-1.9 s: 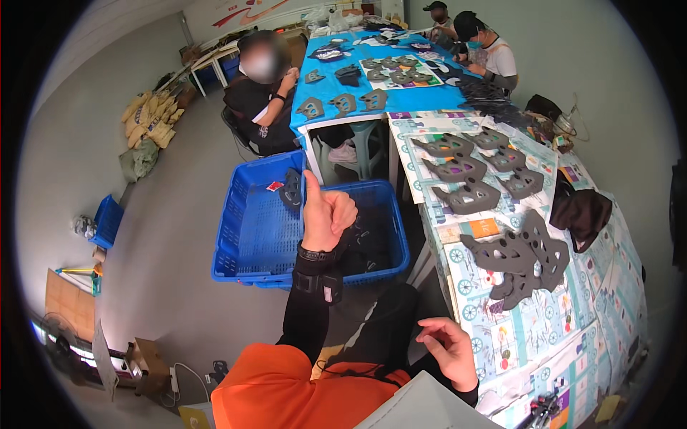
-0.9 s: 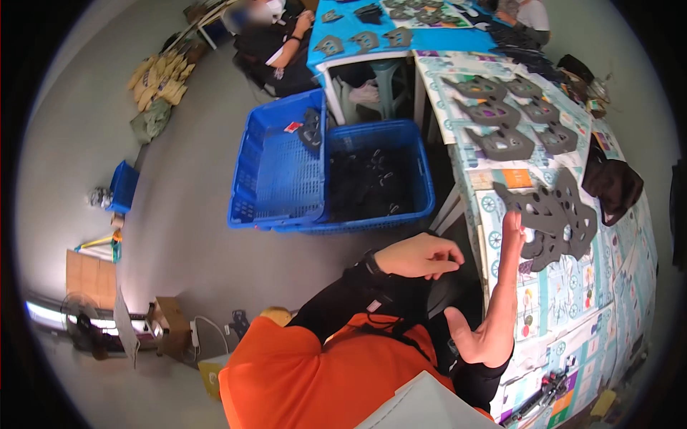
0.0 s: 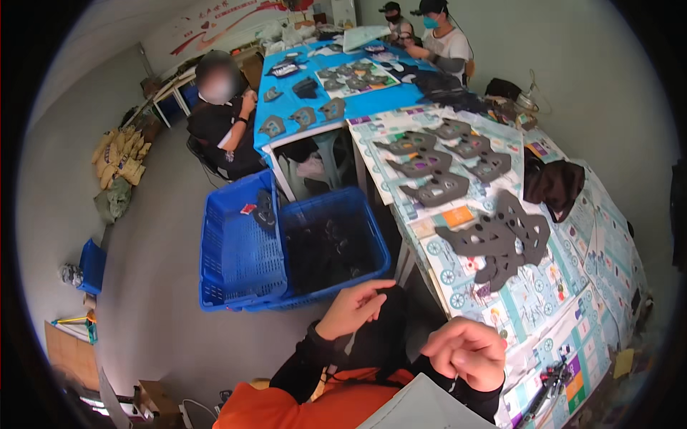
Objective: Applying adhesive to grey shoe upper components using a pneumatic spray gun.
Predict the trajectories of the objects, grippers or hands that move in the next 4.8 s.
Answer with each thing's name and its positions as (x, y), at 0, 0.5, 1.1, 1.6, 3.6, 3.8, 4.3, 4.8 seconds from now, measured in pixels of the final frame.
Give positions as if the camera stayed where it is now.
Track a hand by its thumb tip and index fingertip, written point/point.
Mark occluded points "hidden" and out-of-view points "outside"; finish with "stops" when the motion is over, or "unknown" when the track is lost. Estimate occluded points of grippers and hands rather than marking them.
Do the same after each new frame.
left hand: (385, 300)/(395, 284) (382, 314)/(381, 316) (426, 340)/(433, 332) (438, 332)/(449, 308) (437, 357)/(445, 337) (443, 357)/(454, 342) (412, 341)/(419, 257) (339, 252)/(287, 201)
right hand: (444, 361)/(425, 343) (419, 324)/(422, 318) (495, 359)/(505, 290) (541, 366)/(542, 301) (588, 390)/(602, 349) (529, 428)/(536, 416) (470, 369)/(462, 303) (417, 369)/(475, 242)

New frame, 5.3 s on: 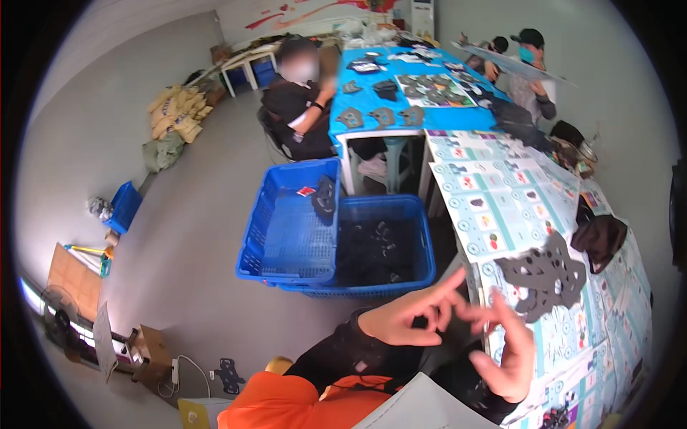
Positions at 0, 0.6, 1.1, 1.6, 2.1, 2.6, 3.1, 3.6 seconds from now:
left hand: (438, 331)/(462, 266) (421, 312)/(433, 300) (420, 312)/(428, 307) (428, 317)/(437, 313) (436, 335)/(445, 332) (422, 324)/(433, 320) (431, 330)/(444, 313) (435, 291)/(441, 274)
right hand: (481, 358)/(507, 282) (415, 339)/(406, 338) (437, 327)/(455, 283) outside/(420, 411) (489, 396)/(470, 370) outside (535, 398)/(537, 369) (487, 327)/(529, 300)

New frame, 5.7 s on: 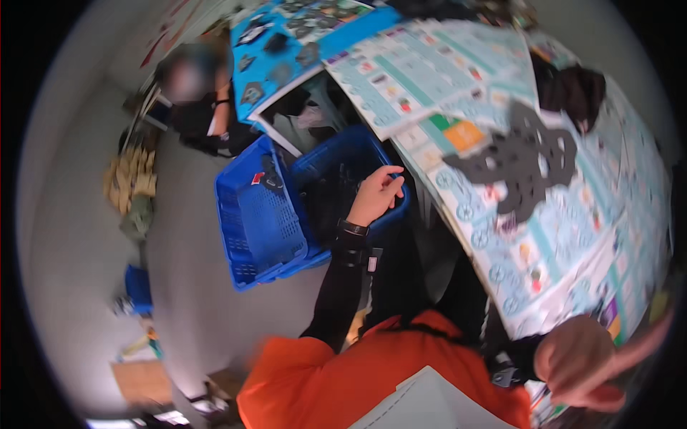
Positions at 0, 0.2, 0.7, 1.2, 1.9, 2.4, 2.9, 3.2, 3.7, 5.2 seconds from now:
left hand: (399, 175)/(399, 166) (406, 203)/(411, 199) (474, 184)/(464, 163) (477, 176)/(476, 162) (367, 194)/(370, 178) (312, 56)/(322, 55) (284, 81)/(280, 80) (284, 86)/(278, 84) (279, 75)/(274, 70) (290, 123)/(282, 125)
right hand: (613, 355)/(616, 305) (649, 292)/(618, 337) unknown

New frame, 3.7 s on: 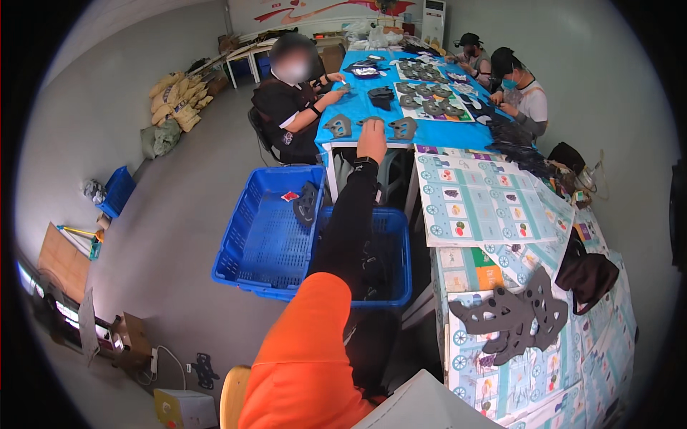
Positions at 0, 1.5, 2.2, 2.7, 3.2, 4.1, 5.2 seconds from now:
left hand: (380, 134)/(379, 127) (373, 187)/(366, 185) (362, 199)/(413, 198) (397, 236)/(408, 231) (282, 215)/(299, 203) (381, 172)/(377, 162) (473, 322)/(474, 302)
right hand: outside outside outside outside/(541, 409) (486, 271)/(471, 256) (487, 367)/(497, 333) outside

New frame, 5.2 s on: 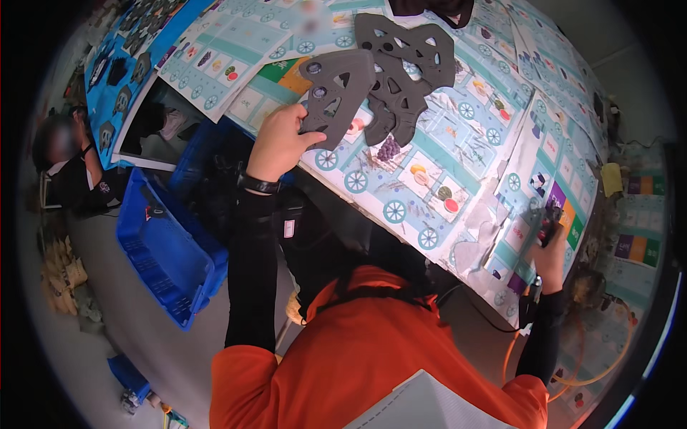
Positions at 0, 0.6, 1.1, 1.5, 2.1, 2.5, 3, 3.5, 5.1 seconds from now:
grey perforated shoe upper piece: (336, 94) (456, 175) (440, 165) (434, 162) (434, 163) (437, 164) stops
black and red pneumatic spray gun: (549, 225) (552, 221) (485, 236) (478, 241) (474, 236) (488, 236) (506, 225) (520, 208) (495, 209)
left hand: (323, 133)/(303, 115) (415, 192)/(409, 168) (397, 191)/(396, 172) stops
right hand: (540, 244)/(550, 222) (542, 249)/(533, 219) (473, 255)/(463, 231) (464, 259)/(468, 221) (460, 252)/(461, 229) (469, 256)/(472, 226) (491, 240)/(486, 223) (508, 221)/(503, 216) (481, 226)/(474, 213)

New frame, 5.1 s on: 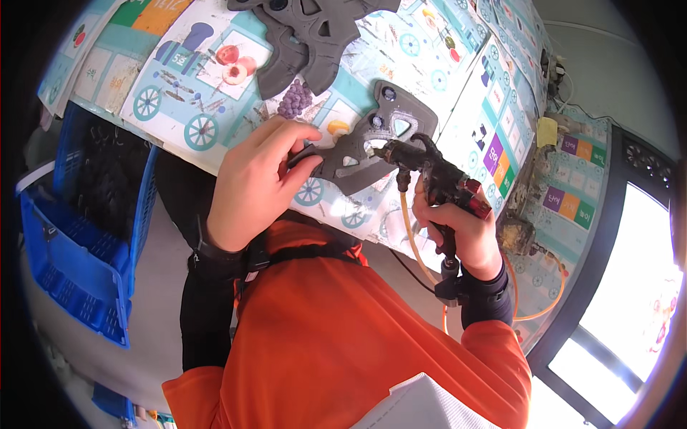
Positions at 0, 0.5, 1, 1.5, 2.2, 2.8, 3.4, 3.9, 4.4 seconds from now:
grey perforated shoe upper piece: (386, 134) (382, 140) (379, 142) (382, 170) (392, 174) (392, 174) (392, 174) (392, 174) (400, 125)
black and red pneumatic spray gun: (442, 179) (435, 198) (424, 208) (466, 152) (464, 172) stops
left hand: (312, 159)/(314, 138) (313, 158)/(316, 136) (315, 159)/(315, 139) (318, 171)/(315, 151) unknown
right hand: (430, 210)/(419, 189) (420, 229)/(411, 195) (418, 242)/(411, 197) (468, 164)/(484, 145) (375, 393)/(319, 354) (262, 427)/outside outside (311, 299)/(292, 295) (375, 229)/(366, 227)

